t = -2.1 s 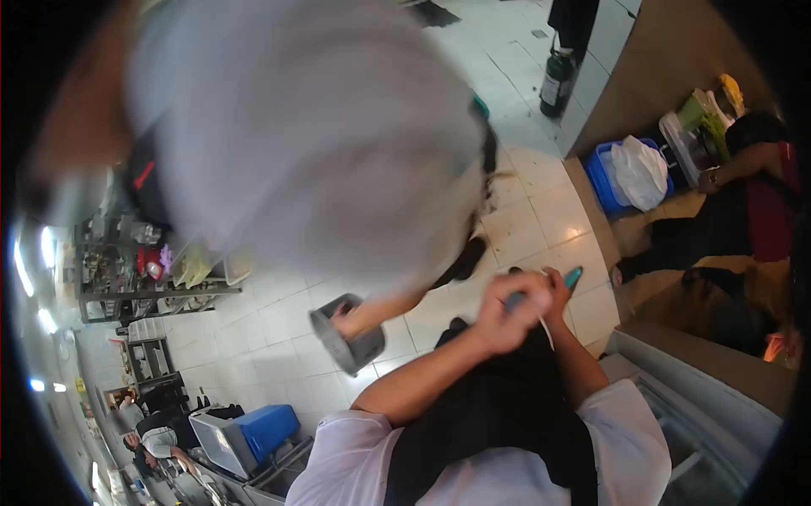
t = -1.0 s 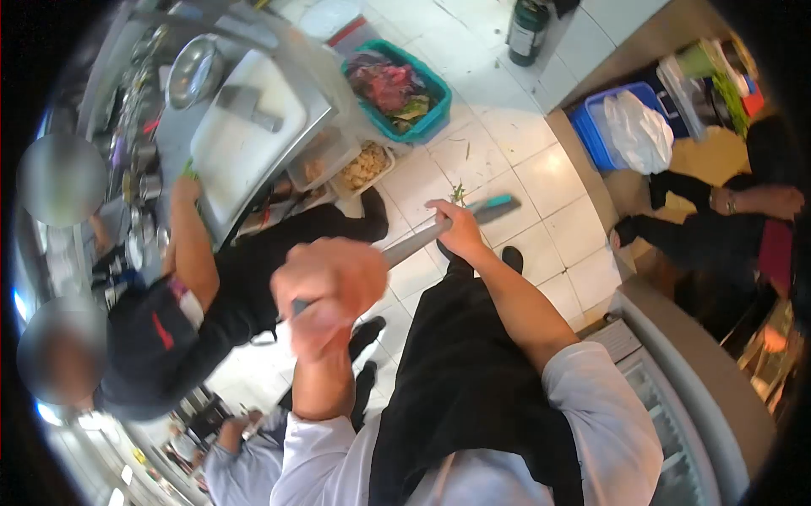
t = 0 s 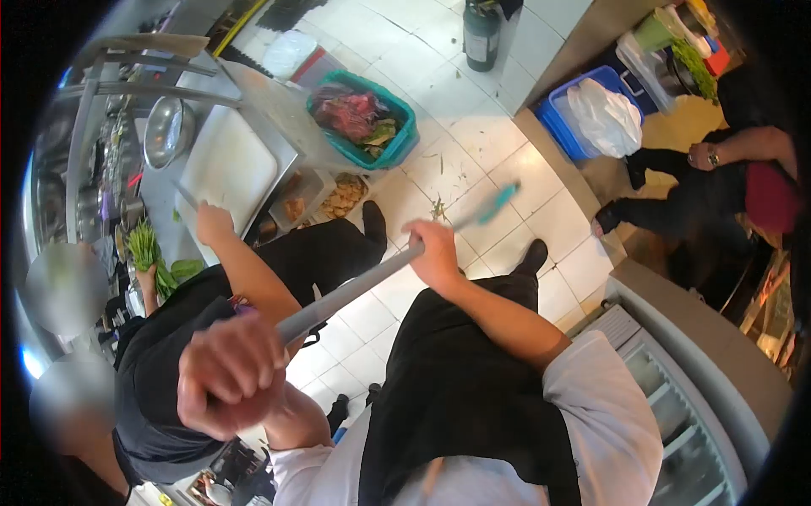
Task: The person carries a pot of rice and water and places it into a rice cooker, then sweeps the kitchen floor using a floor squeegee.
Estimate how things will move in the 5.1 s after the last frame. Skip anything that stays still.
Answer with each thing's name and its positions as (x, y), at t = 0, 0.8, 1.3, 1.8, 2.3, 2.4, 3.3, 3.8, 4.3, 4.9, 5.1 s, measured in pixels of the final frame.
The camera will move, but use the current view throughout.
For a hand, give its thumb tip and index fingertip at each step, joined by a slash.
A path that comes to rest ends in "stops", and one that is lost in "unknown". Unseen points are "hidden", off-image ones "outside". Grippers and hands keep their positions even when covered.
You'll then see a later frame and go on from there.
teal floor squeegee with grey handle: (397, 263) (517, 169) (488, 105) (531, 122) (486, 91) (471, 100) (464, 161) (444, 135) (559, 109) (601, 133) (603, 133)
left hand: (206, 367)/(245, 386) (525, 186)/(532, 227) (345, 52)/(441, 123) (532, 126)/(576, 159) (541, 50)/(542, 98) (506, 109)/(518, 157) (525, 90)/(563, 109) (511, 53)/(529, 75) unknown
right hand: (417, 237)/(408, 228) (497, 179)/(488, 174) (484, 147)/(472, 140) (518, 159)/(508, 155) (468, 112)/(460, 111) (456, 114)/(447, 113) (466, 206)/(470, 188) (430, 182)/(435, 165) (518, 164)/(521, 148) (566, 170)/(555, 156) (567, 169)/(557, 159)

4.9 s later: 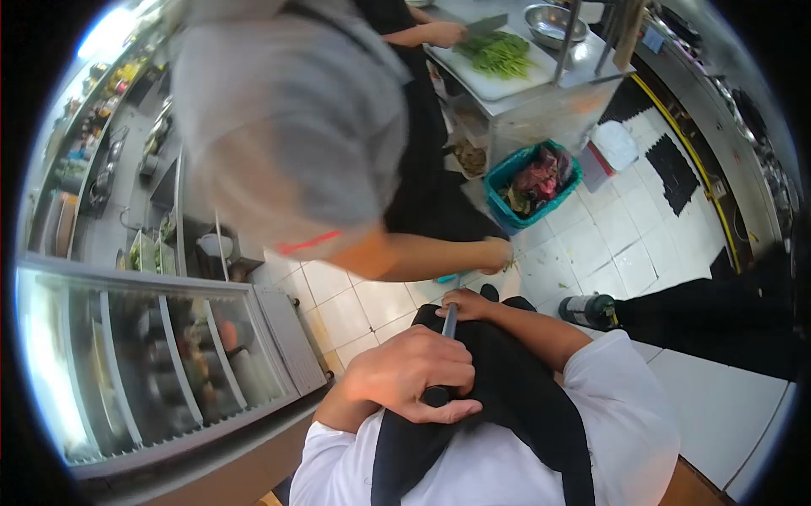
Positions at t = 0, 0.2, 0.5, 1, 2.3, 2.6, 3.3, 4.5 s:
teal floor squeegee with grey handle: (450, 318) (449, 318) (443, 311) (419, 297) (590, 183) (597, 204) (623, 186) (653, 171)
left hand: (472, 399)/(452, 389) (472, 406)/(448, 394) (469, 402)/(442, 388) (414, 375)/(371, 367) (630, 121)/(596, 113) (655, 169)/(631, 158) (673, 97)/(656, 109) (695, 115)/(686, 122)
right hand: (438, 312)/(452, 309) (439, 313)/(449, 309) (436, 310)/(448, 308) (414, 297)/(429, 296) (547, 190)/(551, 202) (572, 219)/(575, 220) (596, 209)/(601, 211) (623, 193)/(625, 191)

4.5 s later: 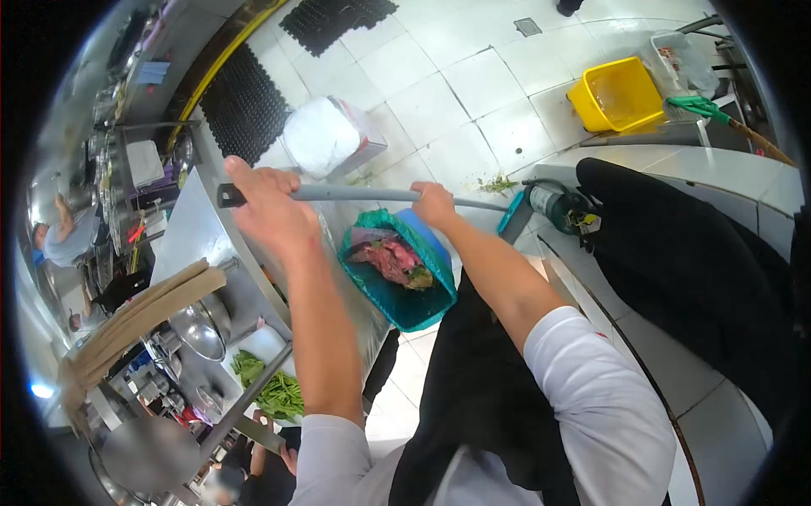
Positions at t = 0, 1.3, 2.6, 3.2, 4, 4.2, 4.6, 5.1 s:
teal floor squeegee with grey handle: (387, 195) (406, 150) (338, 311) (346, 273) (363, 232) (356, 238) (367, 262) (340, 265)
left hand: (226, 161)/(259, 183) (225, 119)/(248, 130) unknown
right hand: (415, 200)/(410, 189) (435, 161)/(428, 149) (345, 268)/(333, 263) (355, 254)/(350, 252) (381, 245)/(355, 236) (365, 246)/(341, 241) (359, 251)/(350, 251) (343, 262)/(330, 253)

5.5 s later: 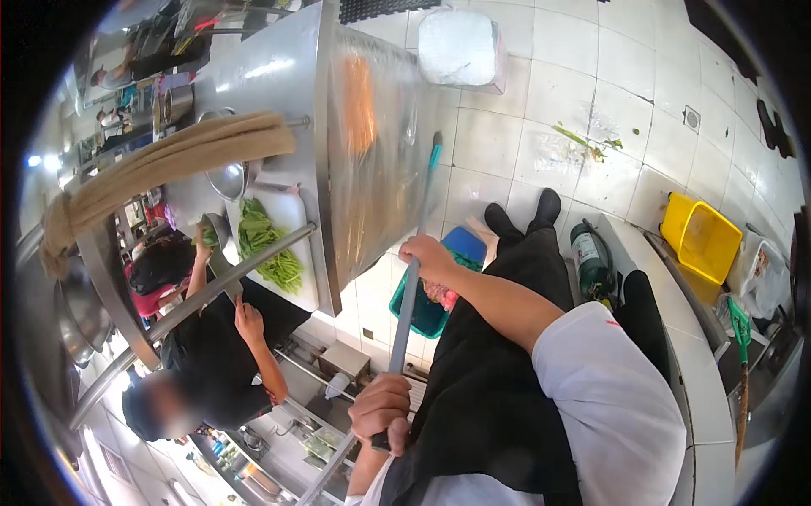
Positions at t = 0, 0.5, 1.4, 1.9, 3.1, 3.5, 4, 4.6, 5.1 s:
teal floor squeegee with grey handle: (412, 281) (394, 329) (473, 280) (468, 270) (573, 299) (569, 248) (615, 213) (730, 113) (729, 95)
left hand: (405, 413)/(404, 413) (312, 477)/(335, 481) (400, 466)/(419, 442) outside outside (611, 407)/(584, 417) (659, 396)/(639, 393) unknown
right hand: (412, 257)/(409, 253) (406, 305)/(398, 300) (462, 267)/(451, 260) (450, 245)/(439, 237) (524, 242)/(522, 232) (527, 187)/(525, 181) (565, 136)/(565, 132) (644, 71)/(644, 62) (687, 61)/(687, 58)

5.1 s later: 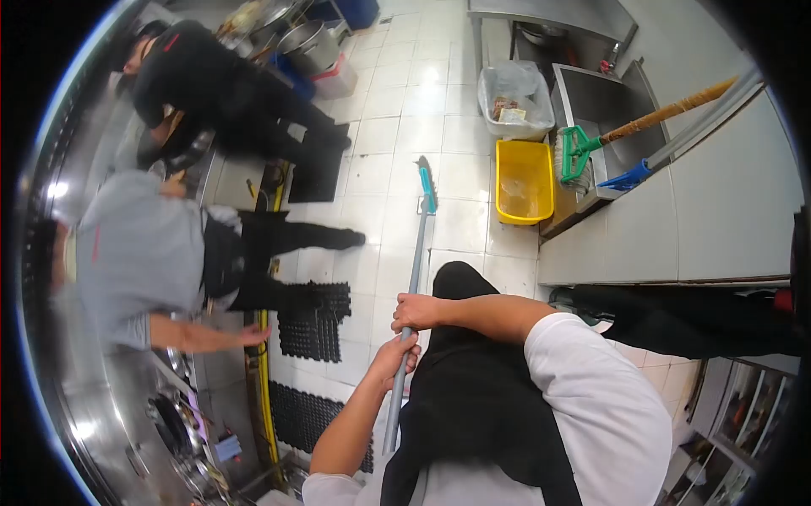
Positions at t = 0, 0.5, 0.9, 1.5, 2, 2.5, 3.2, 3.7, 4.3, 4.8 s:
teal floor squeegee with grey handle: (412, 291) (374, 114) (406, 10) (447, 23) outside outside outside outside outside outside
left hand: (415, 333)/(417, 337) (268, 157)/(308, 162) outside/(278, 10) outside outside outside outside unknown
right hand: (406, 328)/(403, 328) (362, 120)/(363, 116) (407, 27)/(409, 23) (464, 47)/(465, 48) (445, 0)/(447, 1) (476, 10)/(476, 11) (474, 35)/(471, 29) outside (484, 52)/(485, 53) (518, 63)/(514, 63)

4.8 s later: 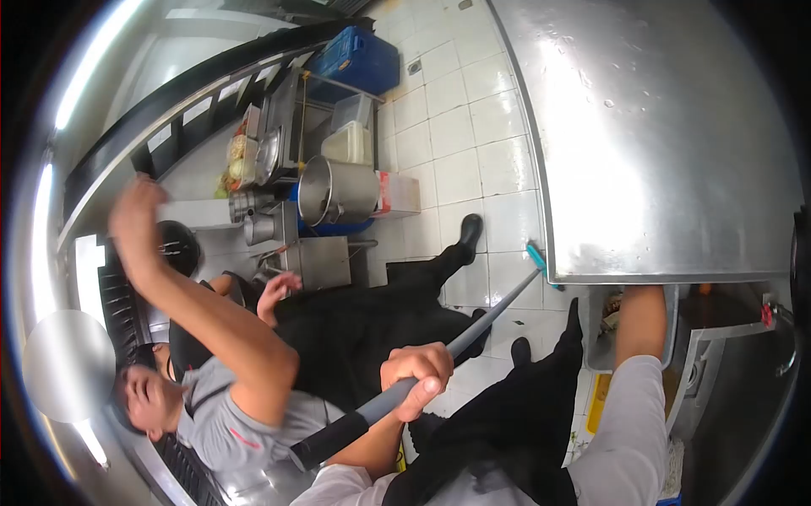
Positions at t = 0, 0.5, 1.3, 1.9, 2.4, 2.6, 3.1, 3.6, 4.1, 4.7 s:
teal floor squeegee with grey handle: (466, 339) (489, 338) (556, 342) (462, 400) (429, 405) (436, 379) (442, 396) (447, 441) outside (581, 496)
grey dustpan with long black handle: hidden hidden hidden (618, 329) (574, 394) (560, 407) (524, 483) outside outside (458, 484)
left hand: (437, 378)/(431, 385) (439, 401)/(433, 404) (493, 410)/(479, 403) (453, 408)/(447, 403) (437, 419)/(439, 410) (445, 394)/(447, 382) (436, 399)/(440, 395) (430, 441)/(429, 438) outside/(513, 504) (580, 496)/(584, 497)
right hand: (643, 223)/(637, 220) (640, 231)/(635, 228) (634, 231)/(630, 229) (584, 362)/(587, 371) (524, 437)/(535, 434) (507, 457)/(517, 455) outside outside outside (463, 476)/(462, 477)

